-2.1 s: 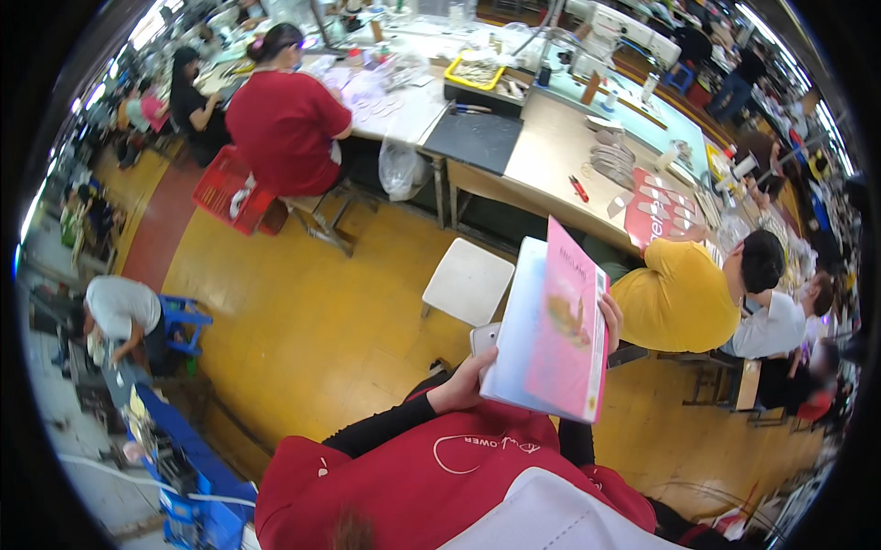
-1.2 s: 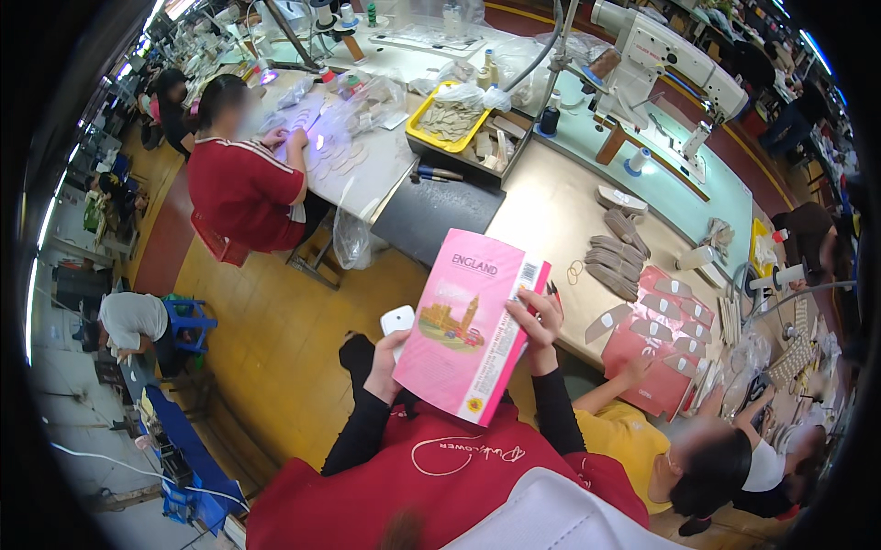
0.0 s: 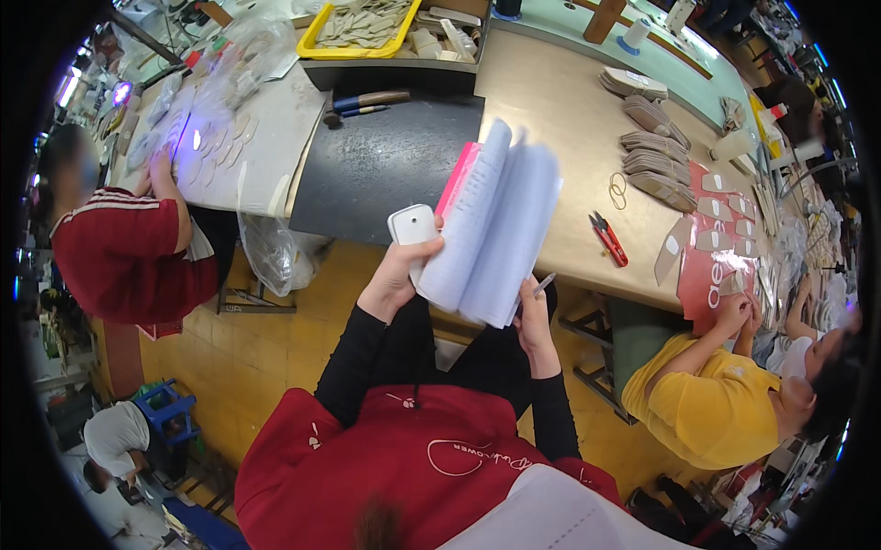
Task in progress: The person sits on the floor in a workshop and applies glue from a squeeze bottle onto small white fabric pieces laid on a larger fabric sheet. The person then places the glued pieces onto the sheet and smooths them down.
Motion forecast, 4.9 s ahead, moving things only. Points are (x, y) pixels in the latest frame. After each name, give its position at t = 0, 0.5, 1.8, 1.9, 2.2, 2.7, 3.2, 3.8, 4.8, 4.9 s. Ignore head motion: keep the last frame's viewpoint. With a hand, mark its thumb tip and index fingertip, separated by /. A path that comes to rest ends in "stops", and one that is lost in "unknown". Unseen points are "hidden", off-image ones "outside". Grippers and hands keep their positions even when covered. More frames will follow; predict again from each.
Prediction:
pink notebook: (489, 227) (439, 221) (411, 205) (409, 208) (412, 198) (402, 206) stops
stack of white fabric pieces: (412, 227) (288, 244) (394, 273) (383, 269) (311, 257) (362, 297) (420, 223) (413, 232) (425, 241) (423, 242)
blue ballpoint pen: (541, 287) (543, 293) (518, 272) (517, 275) (542, 295) (517, 309) (525, 304) stops
left hand: (440, 240)/(438, 224) (321, 237)/(305, 230) (397, 276)/(392, 248) (388, 273)/(378, 242) (332, 248)/(297, 239) (384, 279)/(345, 265) (448, 231)/(424, 205) (445, 244)/(417, 206) (449, 265)/(426, 233) (447, 267)/(427, 236)
right hand: (519, 278)/(504, 271) (501, 294)/(511, 263) (478, 281)/(502, 244) (482, 284)/(503, 249) (519, 291)/(520, 273) (516, 313)/(517, 306) (523, 307)/(524, 301) stops

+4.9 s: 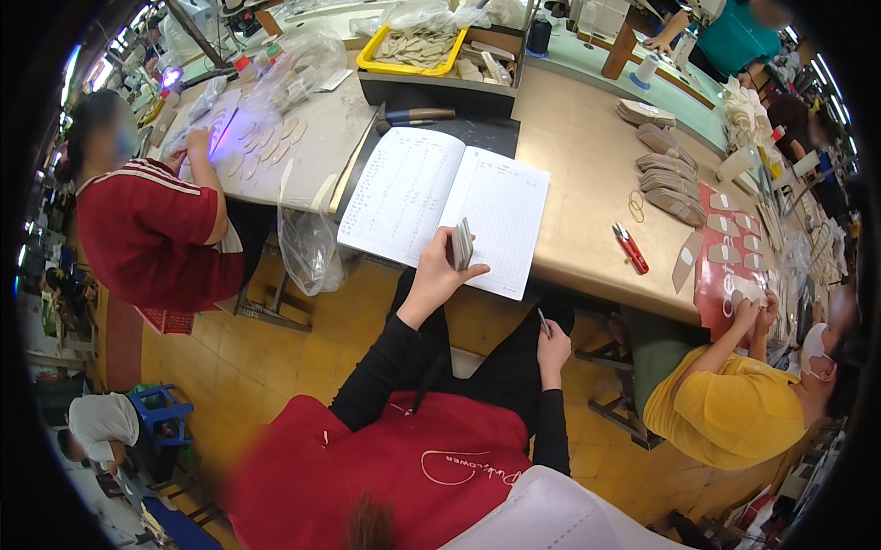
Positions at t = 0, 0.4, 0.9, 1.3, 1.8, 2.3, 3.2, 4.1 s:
stack of white fabric pieces: (461, 245) (433, 236) (460, 281) (460, 306) (456, 325) (493, 330) (465, 304) (481, 331)
blue ballpoint pen: (545, 324) (544, 324) (554, 328) (608, 273) (560, 220) stops
yellow rubber band: (636, 212) (636, 212) (636, 212) (636, 212) (635, 211) (610, 237) (506, 331) (501, 343)
left hand: (483, 269)/(465, 240) (472, 257)/(448, 225) (488, 302)/(448, 242) (484, 330)/(462, 269) (462, 333)/(446, 289) (498, 342)/(511, 321) (455, 310)/(483, 296) (471, 345)/(499, 330)
right hand: (546, 325)/(545, 321) (546, 324)/(545, 320) (552, 328)/(556, 319) (588, 273)/(599, 260) (636, 220)/(642, 215) (561, 277)/(569, 257) (621, 395)/(580, 376) (564, 389)/(543, 373)

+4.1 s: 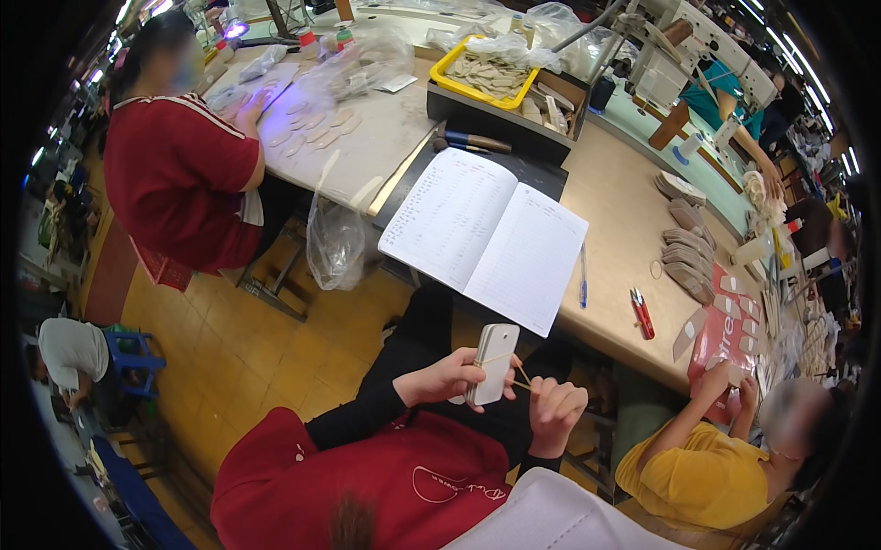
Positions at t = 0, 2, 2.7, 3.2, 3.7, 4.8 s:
stack of white fabric pieces: (493, 363) (563, 118) stops
left hand: (488, 376)/(515, 366) (503, 328)/(520, 312) (498, 315)/(517, 291) (459, 276)/(400, 237) (456, 276)/(404, 237) (492, 306)/(481, 275)
right hand: (570, 431)/(553, 413) (586, 282)/(592, 273) (590, 278)/(594, 270) (591, 279)/(595, 271) (591, 280)/(595, 272) (587, 281)/(592, 282)

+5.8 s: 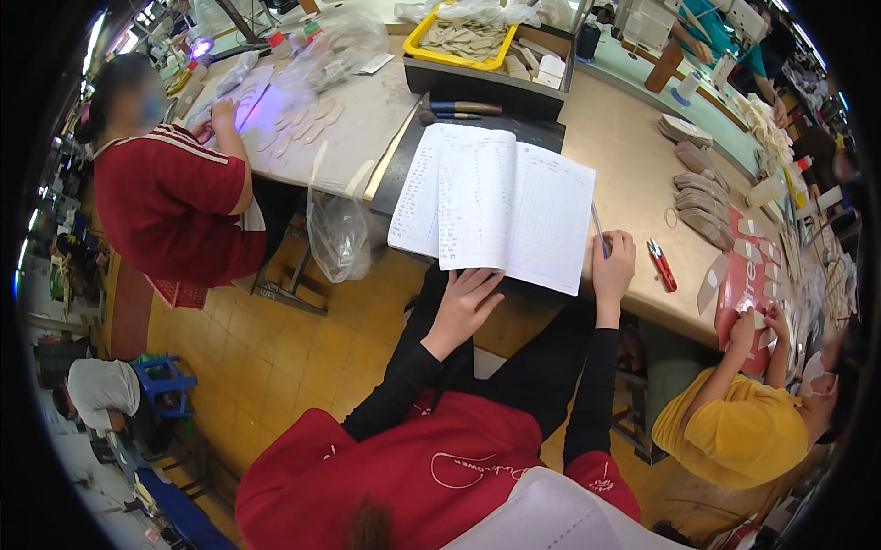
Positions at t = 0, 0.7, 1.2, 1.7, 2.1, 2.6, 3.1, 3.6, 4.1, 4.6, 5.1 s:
pink notebook: (507, 209) (500, 207) (500, 206) (501, 205) (501, 206) (501, 206) (500, 205) (500, 206) (505, 203) (546, 217) (546, 217)
blue ballpoint pen: (600, 231) (599, 231) (598, 231) (599, 232) (599, 230) (599, 231) (601, 231) (588, 238) (512, 211) hidden hidden
left hand: (499, 295)/(500, 275) (458, 259)/(457, 247) (486, 278)/(483, 250) (509, 299)/(515, 274) (499, 273)/(493, 238) (447, 256)/(392, 237) (467, 267)/(432, 252) (471, 279)/(434, 257) (493, 260)/(432, 233) (466, 316)/(461, 286) (459, 306)/(443, 281)

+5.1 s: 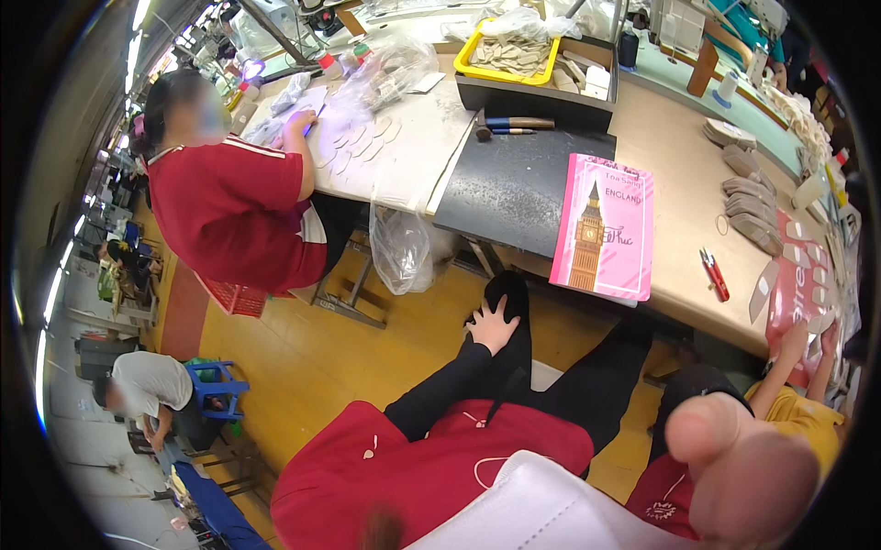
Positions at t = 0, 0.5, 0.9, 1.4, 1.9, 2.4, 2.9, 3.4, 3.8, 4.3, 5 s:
pink notebook: (603, 228) (603, 228) (603, 228) (603, 228) (603, 228) (603, 228) (603, 228) (608, 227) (596, 226) (606, 224) (577, 236)
left hand: (517, 319)/(503, 295) (519, 316)/(502, 291) (518, 316)/(502, 291) (516, 314)/(500, 289) (517, 316)/(501, 292) (518, 314)/(501, 290) (519, 312)/(501, 289) (509, 300)/(502, 284) (543, 265)/(546, 265) (517, 261)/(536, 263) (528, 259)/(556, 261)

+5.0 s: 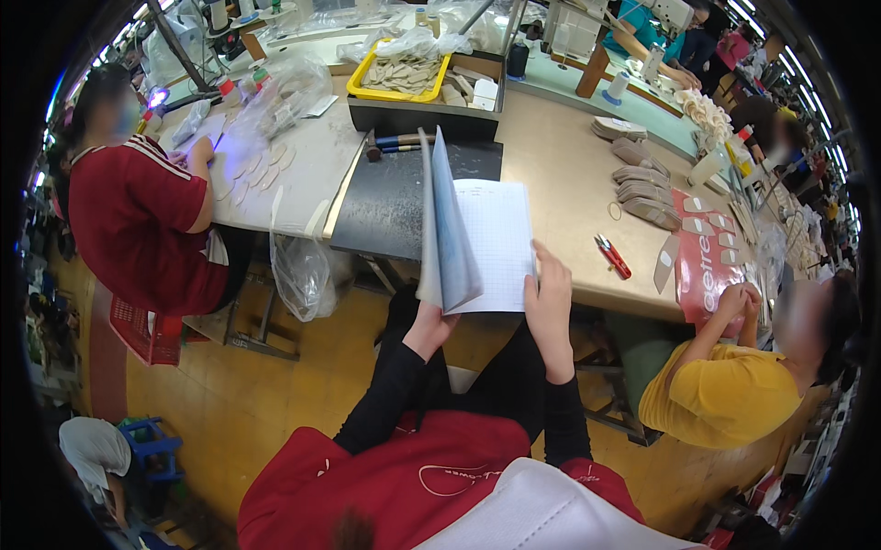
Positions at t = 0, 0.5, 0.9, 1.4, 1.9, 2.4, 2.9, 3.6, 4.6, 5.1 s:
pink notebook: (471, 242) (468, 238) (473, 234) (467, 222) stops
blue ballpoint pen: hidden hidden (552, 271) (427, 277) (358, 400) hidden hidden hidden hidden hidden
left hand: (426, 270)/(454, 268) (426, 271)/(449, 264) (444, 258)/(440, 251) (422, 287)/(416, 258) (354, 400)/(355, 389) (356, 445)/(358, 441) (359, 453)/(359, 456) (371, 439)/(367, 445) (374, 444)/(368, 462) (360, 406)/(350, 411)
right hand: (524, 275)/(539, 240) (440, 281)/(443, 257) (537, 293)/(544, 283) (425, 341)/(428, 315) (373, 430)/(373, 423) (366, 457)/(367, 456) (379, 447)/(383, 443) (370, 423)/(388, 419) (388, 440)/(407, 433) (425, 420)/(423, 414)

